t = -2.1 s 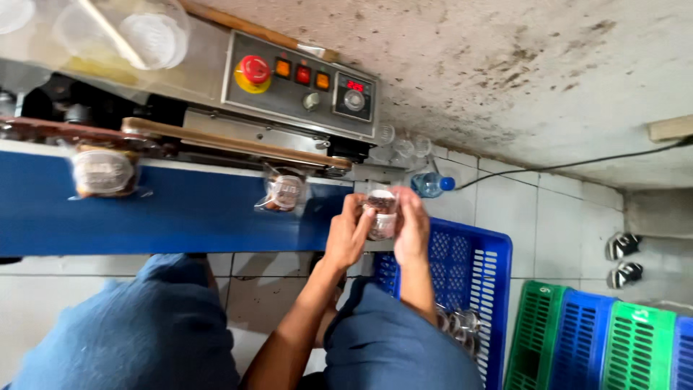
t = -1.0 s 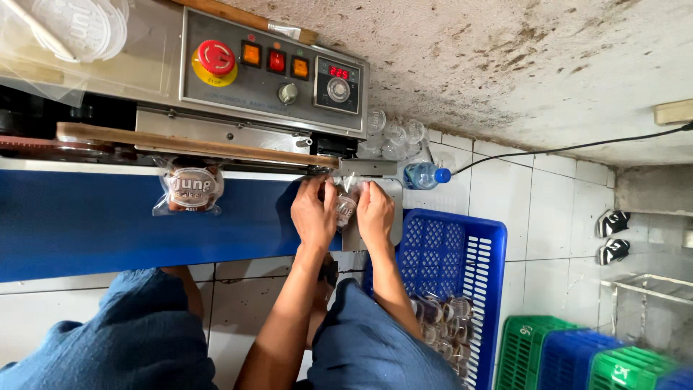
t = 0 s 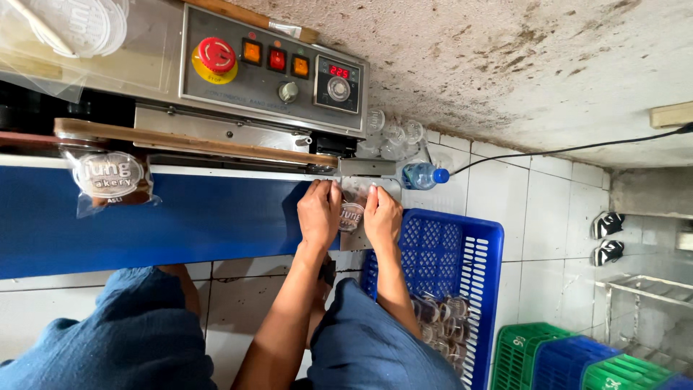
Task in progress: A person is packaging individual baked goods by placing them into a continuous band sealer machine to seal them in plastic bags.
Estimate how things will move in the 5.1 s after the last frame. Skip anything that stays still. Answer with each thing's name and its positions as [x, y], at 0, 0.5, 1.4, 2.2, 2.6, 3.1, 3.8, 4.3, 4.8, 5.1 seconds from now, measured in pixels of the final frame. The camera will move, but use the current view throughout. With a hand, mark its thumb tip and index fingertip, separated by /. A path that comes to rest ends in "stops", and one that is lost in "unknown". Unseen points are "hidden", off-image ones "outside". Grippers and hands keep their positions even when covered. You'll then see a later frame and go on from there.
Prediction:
bagged brown pastry: [351, 210] [351, 207] [333, 199] [214, 177] stops
bagged brown pastry: hidden hidden hidden hidden [453, 323] [484, 291] [359, 212] [363, 211] [360, 211] [358, 202]
bagged brown pastry: hidden hidden hidden hidden hidden [485, 274] [389, 236] [376, 239] [370, 234] [369, 229]
left hand: [333, 183]/[335, 192] [330, 179]/[333, 181] [309, 175]/[312, 177] [271, 190]/[263, 206] [320, 208]/[317, 207] [418, 271]/[424, 231] [368, 216]/[340, 195] [341, 199]/[347, 186] [336, 185]/[336, 185] [332, 178]/[332, 179]
right hand: [373, 188]/[372, 205] [371, 180]/[373, 198] [358, 166]/[354, 188] [471, 269]/[472, 267] [452, 319]/[451, 320] [482, 282]/[486, 286] [392, 197]/[392, 199] [366, 196]/[363, 200] [376, 194]/[373, 198] [374, 188]/[371, 194]

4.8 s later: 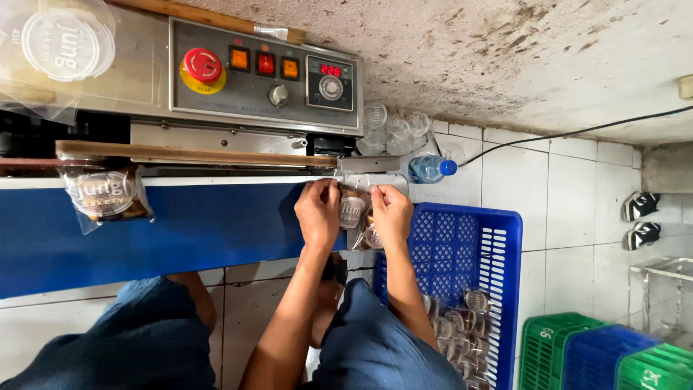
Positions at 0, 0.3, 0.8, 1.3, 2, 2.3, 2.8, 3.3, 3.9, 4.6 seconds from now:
bagged brown pastry: [352, 209] [350, 200] [334, 195] [310, 195] [207, 205] [207, 205] [207, 205] [207, 205] [207, 205] hidden
bagged brown pastry: [371, 232] [371, 223] [358, 215] [352, 214] [405, 262] [393, 242] [364, 203] [343, 197] [337, 206] [107, 200]
left hand: [332, 184]/[332, 183] [327, 177]/[328, 178] [305, 174]/[309, 175] [280, 178]/[277, 178] [368, 227]/[369, 214] [354, 210]/[358, 202] [323, 181]/[329, 186] [301, 178]/[307, 185] [268, 178]/[275, 194] [341, 206]/[344, 203]
right hand: [376, 190]/[372, 194] [373, 184]/[370, 190] [357, 174]/[356, 182] [351, 169]/[355, 179] [399, 210]/[396, 204] [379, 205]/[376, 203] [368, 183]/[366, 189] [346, 171]/[347, 179] [414, 221]/[410, 230] [442, 299]/[443, 298]

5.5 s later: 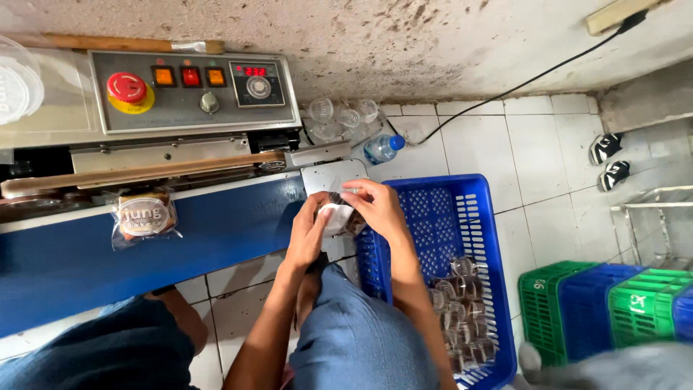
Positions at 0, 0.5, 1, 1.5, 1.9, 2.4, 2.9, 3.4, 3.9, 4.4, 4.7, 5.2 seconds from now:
bagged pastry with white paper base: [335, 213] [310, 185] [291, 178] [277, 171] [263, 166] [198, 181] [198, 181] [198, 181] [198, 181] [198, 181] [198, 181] hidden
bagged brown pastry: [356, 222] [340, 211] [336, 209] [332, 203] [333, 199] [334, 193] [339, 207] [315, 208] [301, 190] [283, 189] [275, 189] [131, 202]
left hand: [327, 207]/[331, 196] [305, 185]/[305, 182] [285, 177]/[288, 180] [273, 173]/[277, 174] [258, 175]/[262, 176] [292, 195]/[269, 183] [333, 202]/[329, 187] [293, 188]/[297, 190] [277, 177]/[281, 181] [255, 179]/[260, 181] [247, 181]/[253, 184] [247, 196]/[250, 203]
right hand: [343, 195]/[344, 189] [324, 169]/[330, 174] [325, 164]/[334, 171] [316, 158]/[325, 166] [302, 152]/[313, 161] [327, 166]/[336, 177] [356, 182]/[356, 167] [331, 181]/[331, 184] [317, 164]/[320, 171] [294, 158]/[301, 167] [331, 176]/[338, 184] [481, 276]/[507, 276]

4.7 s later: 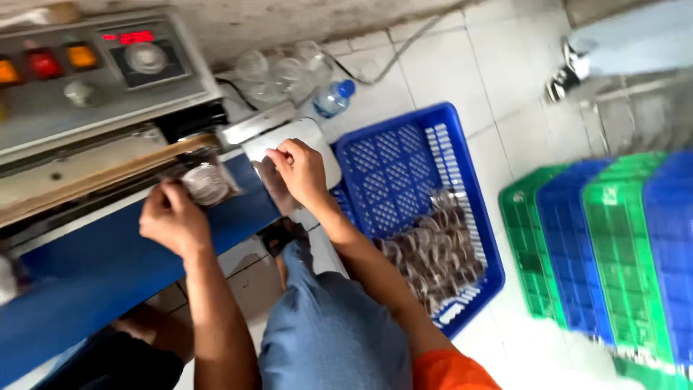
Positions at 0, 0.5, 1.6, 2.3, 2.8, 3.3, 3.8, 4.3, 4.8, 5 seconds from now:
bagged brown pastry: [206, 183] [74, 219] [74, 219] [74, 219] [74, 219] [74, 219] [74, 219] [74, 219] hidden hidden
bagged brown pastry: hidden [453, 202] [457, 175] [264, 199] [231, 193] [224, 183] [202, 183] [153, 211] [94, 264] [94, 264]
bagged brown pastry: hidden hidden [484, 204] [279, 254] [210, 211] [210, 189] [189, 182] [198, 188] [182, 271] [192, 258]
bagged brown pastry: hidden hidden hidden hidden hidden hidden hidden hidden [296, 171] [296, 213]
bagged brown pastry: hidden hidden hidden [326, 232] [292, 208] [293, 192] [276, 191] [275, 193] [310, 187] [318, 226]
left hand: [167, 182]/[177, 184] [165, 205]/[174, 210] [247, 181]/[251, 193] [278, 201]/[260, 178] [217, 178]/[221, 177] [207, 165]/[219, 180] [188, 172]/[196, 171] [179, 187]/[165, 187] [275, 196]/[235, 174] [279, 197]/[233, 168]
right hand: [267, 152]/[278, 160] [456, 210]/[481, 204] [465, 184]/[468, 186] [289, 186]/[280, 169] [257, 152]/[255, 155] [258, 141]/[259, 144] [239, 137]/[241, 142] [247, 136]/[251, 141] [296, 143]/[293, 137] [280, 192]/[275, 178]

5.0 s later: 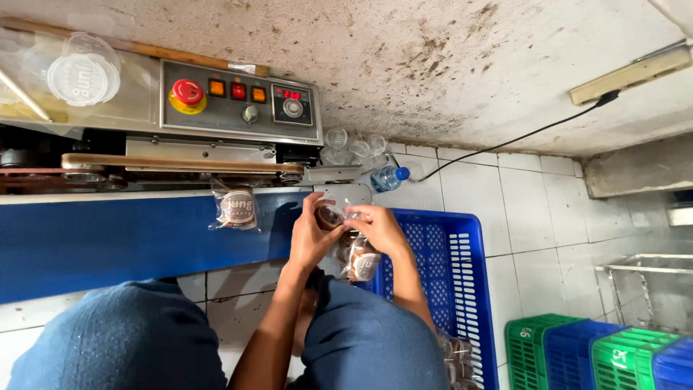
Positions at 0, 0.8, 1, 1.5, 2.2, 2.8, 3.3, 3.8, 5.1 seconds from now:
bagged brown pastry: [329, 216] [319, 197] [314, 197] [307, 192] [290, 190] [263, 191] [218, 183] stops
bagged brown pastry: [351, 247] [341, 230] [337, 229] [337, 226] [325, 220] [332, 224] [335, 215] [331, 232] [325, 215]
bagged brown pastry: [364, 263] [354, 232] [352, 230] [352, 227] [338, 220] [346, 227] [344, 238] [352, 247] [343, 235]
left hand: [347, 227]/[323, 194] [306, 193]/[311, 194] [303, 193]/[304, 195] [298, 189]/[300, 189] [278, 189]/[281, 189] [251, 185]/[254, 187] [336, 213]/[333, 190] [318, 199]/[322, 201] [305, 191]/[306, 193]
right hand: [346, 225]/[345, 214] [344, 192]/[345, 193] [338, 191]/[340, 193] [338, 185]/[338, 189] [321, 181]/[321, 182] [332, 186]/[334, 188] [327, 204]/[324, 200] [336, 212]/[331, 205] [346, 194]/[345, 198]

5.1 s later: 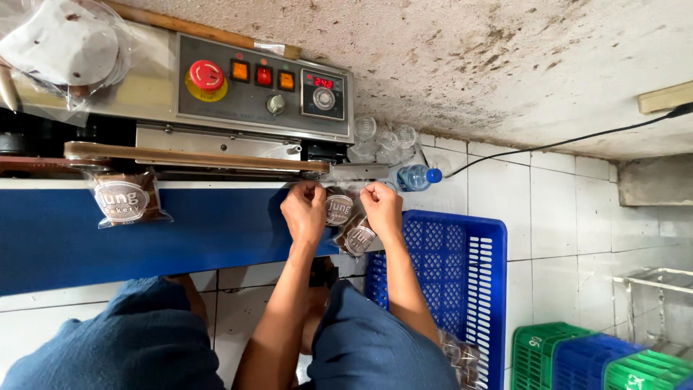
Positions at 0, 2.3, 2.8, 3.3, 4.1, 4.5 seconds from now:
bagged brown pastry: [126, 198] [126, 198] [126, 198] outside hidden hidden
bagged brown pastry: [338, 208] [2, 219] stops
bagged brown pastry: [357, 237] hidden hidden [371, 266] [407, 295] [360, 220]
left hand: [320, 189]/[321, 191] outside outside outside [436, 320]/[444, 217] [374, 220]/[357, 199]

